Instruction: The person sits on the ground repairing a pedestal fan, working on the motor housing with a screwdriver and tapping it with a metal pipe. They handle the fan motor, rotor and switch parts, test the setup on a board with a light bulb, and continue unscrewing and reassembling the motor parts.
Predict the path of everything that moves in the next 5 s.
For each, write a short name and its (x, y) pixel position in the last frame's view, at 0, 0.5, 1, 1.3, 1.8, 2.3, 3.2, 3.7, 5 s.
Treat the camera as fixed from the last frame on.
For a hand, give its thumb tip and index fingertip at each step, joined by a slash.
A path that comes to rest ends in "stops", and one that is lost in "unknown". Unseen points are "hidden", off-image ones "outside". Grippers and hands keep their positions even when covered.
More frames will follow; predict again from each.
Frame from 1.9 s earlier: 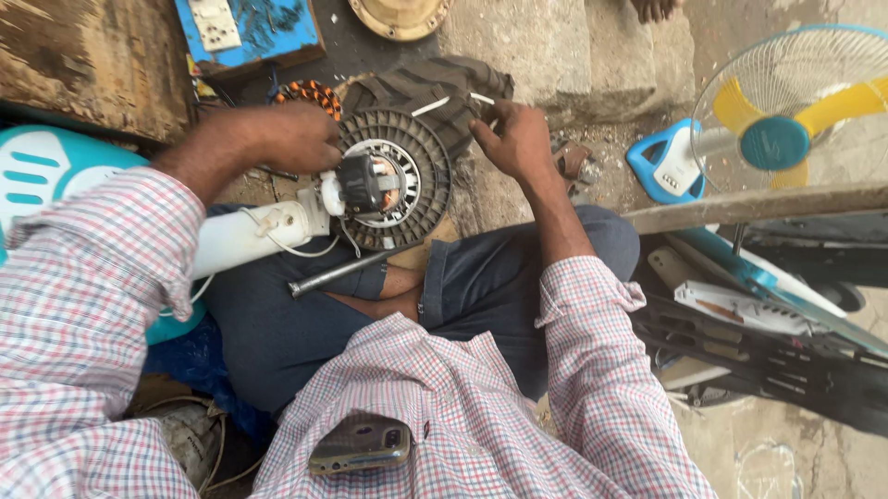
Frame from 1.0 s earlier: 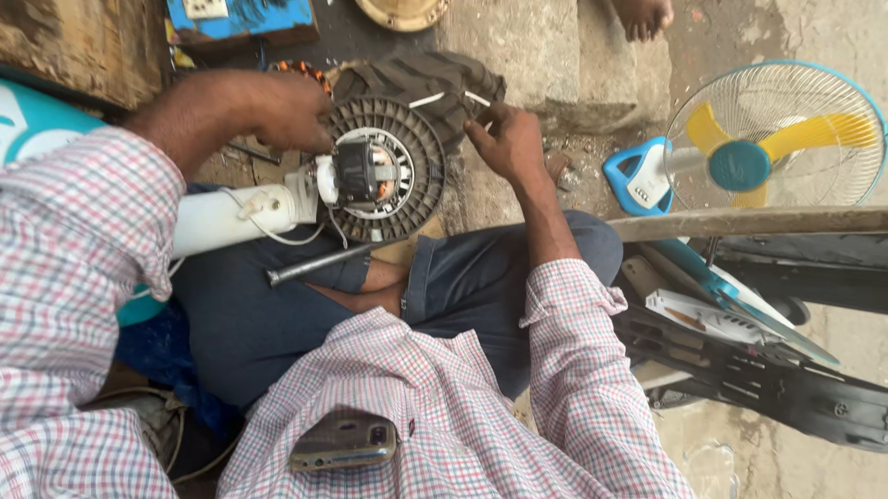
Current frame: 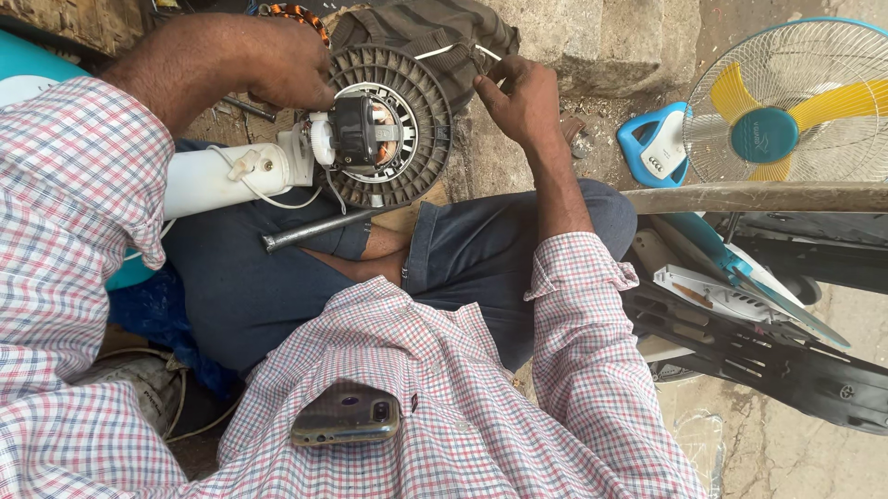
left hand: (328, 96)/(297, 95) (316, 97)/(280, 91) (328, 95)/(305, 83) (323, 100)/(296, 91) (316, 85)/(279, 92) (321, 88)/(294, 85) (323, 91)/(297, 87) (317, 93)/(288, 79) (327, 101)/(310, 81)

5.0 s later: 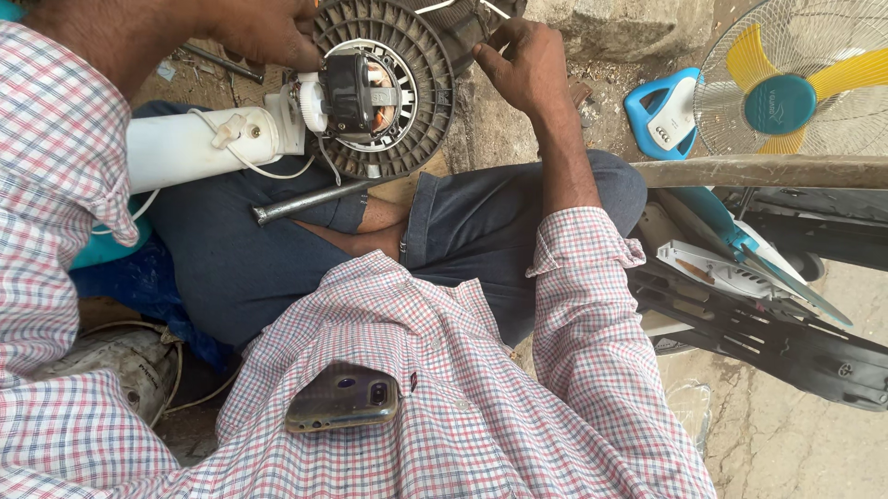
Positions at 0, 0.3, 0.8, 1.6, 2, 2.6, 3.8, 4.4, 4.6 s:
left hand: (319, 58)/(300, 35) (302, 26)/(308, 26) (320, 48)/(294, 38) (320, 44)/(296, 42) (314, 50)/(288, 35) (312, 52)/(282, 38) (314, 47)/(289, 36) stops

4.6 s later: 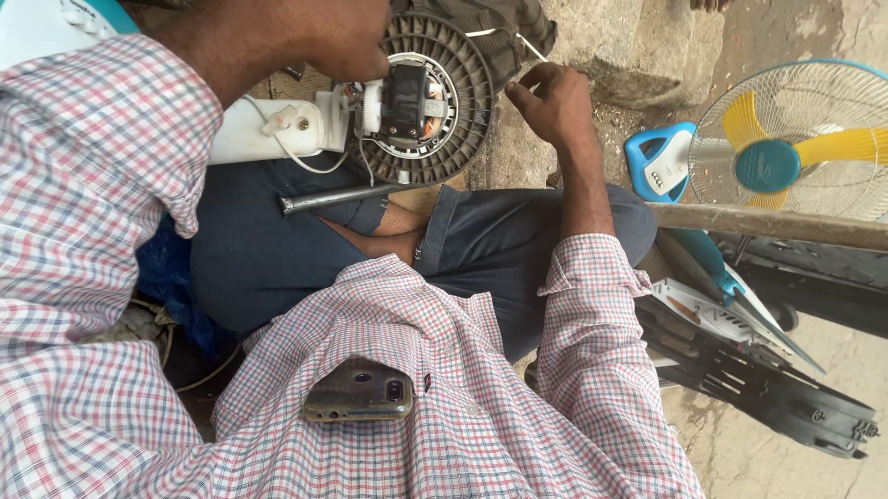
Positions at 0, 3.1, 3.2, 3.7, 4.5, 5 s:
right hand: (499, 79)/(515, 78) (502, 88)/(525, 80) (503, 89)/(523, 83) (506, 90)/(522, 88) (529, 159)/(533, 159) (438, 269)/(440, 196)

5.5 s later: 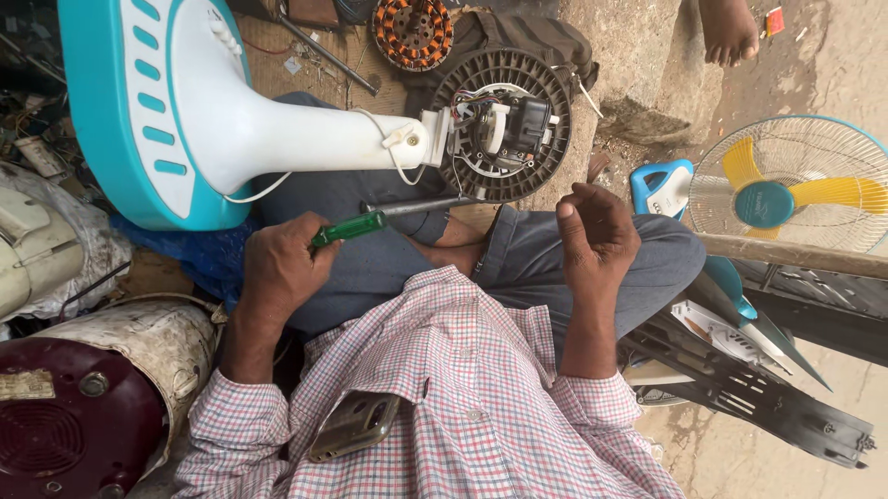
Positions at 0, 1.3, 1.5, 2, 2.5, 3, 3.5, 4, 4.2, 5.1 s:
green-handled screwdriver: (337, 231) (313, 232) (325, 228) (347, 226) (351, 224) stops
left hand: (338, 240)/(323, 232) (323, 233)/(305, 237) (335, 227)/(315, 230) (346, 228)/(330, 228) stops
right hand: (566, 208)/(580, 191) (492, 185)/(514, 155) (494, 183)/(534, 105) (495, 182)/(532, 88) stops

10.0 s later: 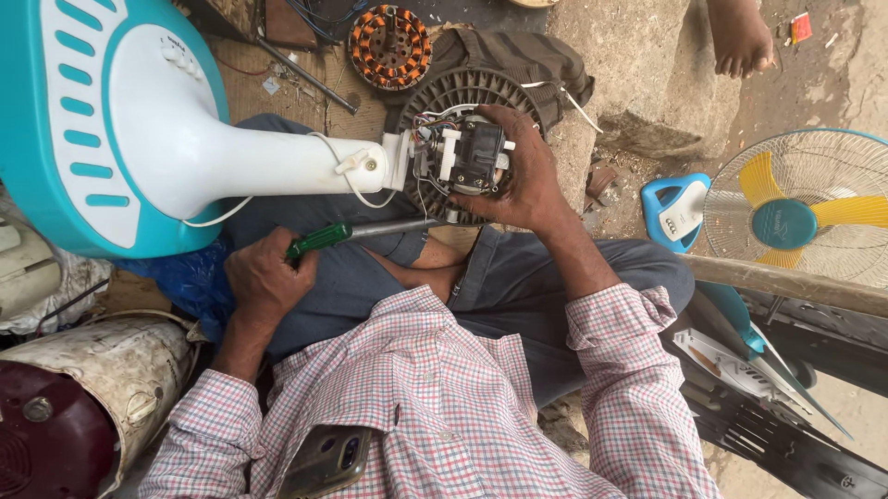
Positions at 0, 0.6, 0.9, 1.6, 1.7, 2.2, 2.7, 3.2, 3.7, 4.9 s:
white and teal fan with exposed motor: (271, 162) (270, 162) (271, 164) (269, 163) (270, 163) (271, 164) (271, 167) (246, 166) (263, 169) (253, 171)
green-handled screwdriver: (311, 243) (312, 241) (308, 242) (470, 190) (487, 157) (485, 148) (491, 148) (311, 166) (406, 128) (426, 119)
left hand: (312, 243)/(294, 247) (311, 240)/(295, 249) (309, 243)/(293, 248) (463, 202)/(453, 164) (474, 191)/(483, 127) (466, 179)/(474, 129) (472, 176)/(480, 123) (349, 163)/(355, 157) (418, 142)/(411, 107) (413, 139)/(421, 111)
right hand: (456, 199)/(487, 108) (453, 198)/(490, 107) (455, 199)/(491, 106) (442, 193)/(486, 96) (445, 192)/(486, 94) (438, 194)/(486, 88) (435, 197)/(487, 88) (449, 200)/(483, 113) (472, 202)/(514, 108) (474, 123)/(470, 113)

